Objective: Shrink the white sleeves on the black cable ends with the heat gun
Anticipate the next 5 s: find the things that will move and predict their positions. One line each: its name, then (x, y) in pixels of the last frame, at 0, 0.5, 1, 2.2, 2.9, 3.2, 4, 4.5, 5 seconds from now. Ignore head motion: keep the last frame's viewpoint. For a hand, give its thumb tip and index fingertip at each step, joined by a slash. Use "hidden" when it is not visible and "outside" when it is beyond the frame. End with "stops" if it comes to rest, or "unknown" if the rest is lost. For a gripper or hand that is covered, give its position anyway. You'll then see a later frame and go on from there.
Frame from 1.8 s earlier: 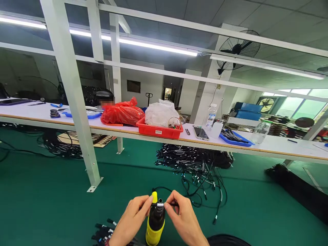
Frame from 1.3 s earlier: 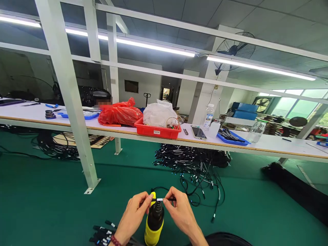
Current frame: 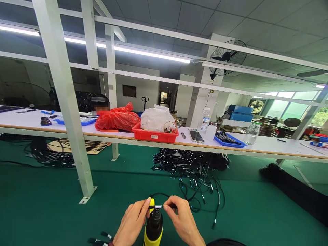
left hand: (150, 200)/(148, 215) (153, 201)/(149, 212) (154, 202)/(151, 209) (153, 203)/(149, 211) (153, 201)/(147, 214) (151, 201)/(148, 216) (152, 201)/(148, 215) (152, 201)/(149, 211) (149, 201)/(145, 215)

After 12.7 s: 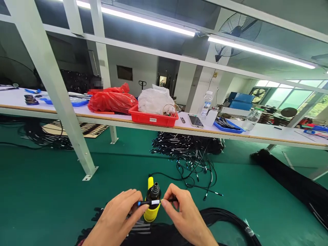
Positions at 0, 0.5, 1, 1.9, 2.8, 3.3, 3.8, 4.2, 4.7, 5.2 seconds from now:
black cable with white sleeve: (155, 202) (158, 185) (158, 183) stops
left hand: (148, 204)/(137, 214) (150, 181)/(140, 197) (151, 178)/(144, 193) (152, 180)/(147, 189) (152, 179)/(148, 191) (151, 181)/(149, 187) (152, 179)/(148, 190) stops
right hand: (164, 200)/(166, 206) (163, 185)/(168, 190) (163, 183)/(166, 188) (163, 183)/(165, 187) (164, 184)/(161, 186) (164, 185)/(162, 185) (164, 184)/(162, 187) (163, 183)/(162, 189) stops

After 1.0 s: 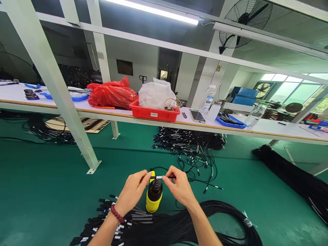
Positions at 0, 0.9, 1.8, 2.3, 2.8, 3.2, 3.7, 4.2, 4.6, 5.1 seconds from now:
left hand: (152, 172)/(145, 186) (153, 173)/(149, 182) (153, 173)/(149, 184) (153, 175)/(151, 180) (153, 173)/(149, 183) (152, 174)/(148, 183) (152, 175)/(149, 182) (151, 173)/(148, 183) (152, 174)/(150, 179) (151, 174)/(147, 183)

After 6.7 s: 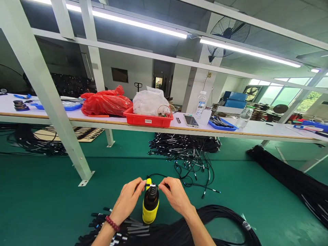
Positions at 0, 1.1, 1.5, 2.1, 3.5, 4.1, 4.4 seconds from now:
left hand: (146, 180)/(141, 193) (145, 180)/(140, 195) (147, 181)/(142, 193) (148, 183)/(146, 187) (145, 184)/(140, 199) (146, 186)/(147, 188) (146, 184)/(146, 189)
right hand: (161, 185)/(159, 192) (161, 184)/(160, 190) (162, 184)/(160, 189) (162, 184)/(161, 188) (162, 183)/(164, 195) (162, 181)/(165, 196) (160, 184)/(162, 192)

